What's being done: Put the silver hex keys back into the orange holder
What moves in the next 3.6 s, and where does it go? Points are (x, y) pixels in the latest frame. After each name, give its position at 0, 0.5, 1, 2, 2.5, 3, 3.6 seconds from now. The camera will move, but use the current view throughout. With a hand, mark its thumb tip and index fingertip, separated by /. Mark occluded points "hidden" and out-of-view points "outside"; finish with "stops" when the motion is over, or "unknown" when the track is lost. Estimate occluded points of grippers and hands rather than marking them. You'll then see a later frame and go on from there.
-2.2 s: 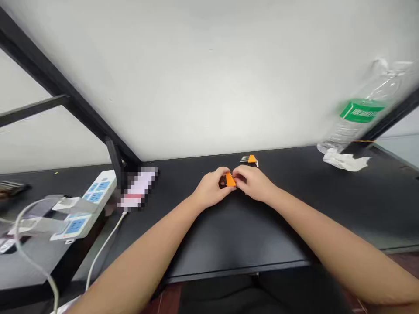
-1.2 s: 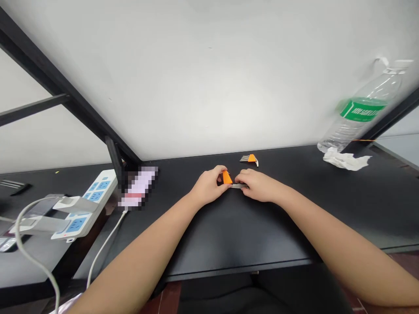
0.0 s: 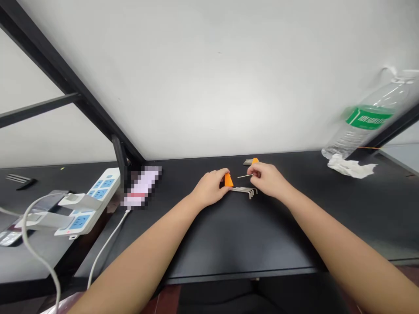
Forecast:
orange hex key holder: (228, 181) (228, 178) (231, 180) (229, 180) (229, 180) (236, 184) (228, 179)
silver hex key: (245, 176) (246, 187) hidden hidden hidden hidden hidden
thin silver hex key: hidden hidden hidden (246, 177) (244, 188) hidden hidden
left hand: (231, 188)/(231, 176) (230, 185)/(230, 172) (233, 187)/(233, 174) (232, 188)/(232, 174) (232, 187)/(232, 173) (240, 192)/(240, 182) (231, 186)/(230, 171)
right hand: (255, 179)/(250, 178) (250, 195)/(254, 193) (245, 188)/(246, 186) (256, 181)/(255, 182) (247, 195)/(249, 192) (242, 179)/(241, 182) (259, 187)/(259, 189)

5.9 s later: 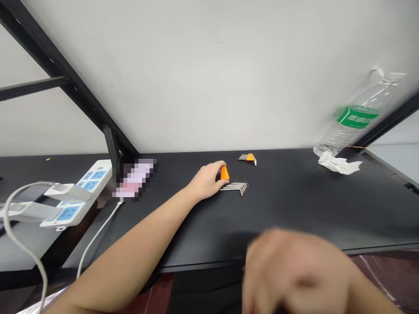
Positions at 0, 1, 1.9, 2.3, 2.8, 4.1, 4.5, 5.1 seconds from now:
left hand: (228, 180)/(227, 168) (225, 175)/(225, 162) (228, 180)/(228, 166) (227, 180)/(231, 166) (225, 178)/(228, 163) (231, 185)/(235, 174) (224, 180)/(228, 165) (222, 181)/(227, 168)
right hand: outside (243, 185)/(243, 188) (243, 180)/(243, 184) (238, 181)/(235, 181) (249, 186)/(248, 187) (240, 183)/(236, 183) (245, 182)/(244, 184) (251, 184)/(249, 185)

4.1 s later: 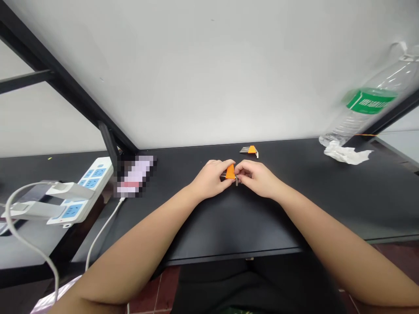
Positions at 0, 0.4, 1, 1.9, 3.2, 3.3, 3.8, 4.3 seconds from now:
orange hex key holder: (230, 173) (223, 166) (221, 169) (229, 174) (227, 173) stops
left hand: (232, 180)/(236, 168) (224, 174)/(228, 160) (222, 176)/(227, 163) (229, 182)/(234, 171) (227, 179)/(232, 166) (227, 180)/(232, 167) (225, 177)/(230, 162) (227, 177)/(231, 162)
right hand: (241, 177)/(237, 178) (246, 176)/(245, 178) (252, 178)/(250, 179) (243, 173)/(239, 173) (246, 172)/(241, 176) (246, 175)/(241, 179) (246, 172)/(242, 173) (248, 173)/(247, 175)

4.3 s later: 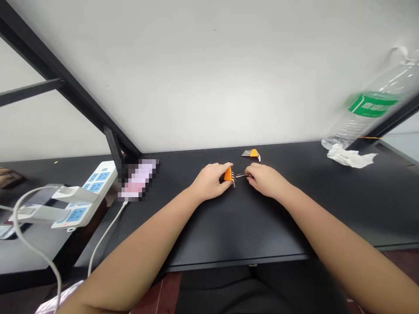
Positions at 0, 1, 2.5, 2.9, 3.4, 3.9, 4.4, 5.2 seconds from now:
orange hex key holder: (228, 174) (230, 176) (230, 175) (230, 176) (233, 179) (236, 180) (238, 180) (233, 175)
left hand: (230, 181)/(233, 165) (230, 182)/(235, 167) (231, 184)/(235, 165) (232, 184)/(234, 170) (238, 188)/(240, 175) (241, 190)/(243, 174) (242, 189)/(245, 174) (235, 182)/(240, 166)
right hand: (251, 177)/(250, 178) (247, 175)/(247, 179) (257, 185)/(257, 185) (249, 175)/(247, 177) (245, 175)/(240, 179) (244, 178)/(244, 177) (243, 174)/(242, 181) (252, 177)/(253, 179)

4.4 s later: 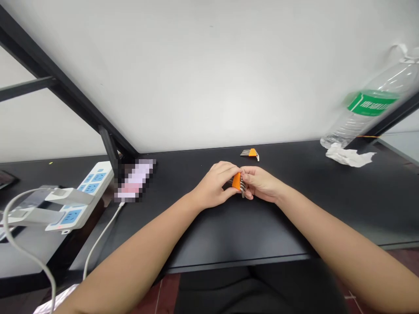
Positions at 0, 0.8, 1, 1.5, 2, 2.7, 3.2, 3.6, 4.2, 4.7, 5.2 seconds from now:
orange hex key holder: (236, 181) (231, 176) (231, 175) (230, 175) (232, 178) (234, 180) (230, 177) (224, 175) (222, 170) (222, 168) (217, 164)
orange hex key holder: (253, 153) (253, 153) (253, 153) (253, 153) (253, 153) (253, 153) (253, 153) (250, 156) (248, 163) (244, 166) (244, 169)
left hand: (241, 189)/(244, 174) (234, 182)/(238, 167) (233, 183)/(238, 167) (232, 183)/(238, 166) (234, 185)/(239, 170) (238, 190)/(242, 173) (231, 185)/(238, 170) (226, 179)/(227, 164) (226, 182)/(226, 163) (222, 172)/(225, 163) (211, 169)/(217, 156)
right hand: (241, 175)/(240, 182) (251, 177)/(252, 179) (253, 180)/(254, 180) (249, 175)/(247, 178) (250, 174)/(247, 179) (240, 174)/(244, 172) (240, 165)/(247, 171) (254, 163)/(251, 157) (248, 166)/(245, 158) (245, 170)/(242, 162) (240, 175)/(240, 167)

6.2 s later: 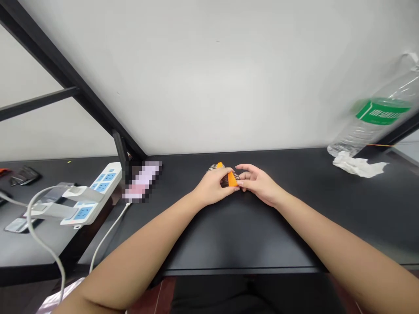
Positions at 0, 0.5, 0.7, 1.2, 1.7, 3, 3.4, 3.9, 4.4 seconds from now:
large silver hex key: (238, 181) (239, 182) (244, 183) (242, 188) (241, 193) stops
silver hex key: hidden hidden hidden (238, 182) (248, 180) (240, 190) (240, 190) (240, 190) hidden
left hand: (238, 188)/(234, 180) (229, 187)/(230, 179) (229, 186)/(227, 178) (235, 188)/(230, 185) (230, 184)/(227, 177) (232, 187)/(231, 177) (236, 190)/(232, 186) (232, 186)/(229, 179) (235, 190)/(233, 184)
right hand: (238, 181)/(235, 169) (249, 187)/(247, 184) (258, 183)/(254, 182) (242, 184)/(239, 184) (258, 181)/(262, 183) (249, 192)/(247, 189) (240, 183)/(240, 185) (256, 179)/(251, 177) (244, 180)/(241, 178)

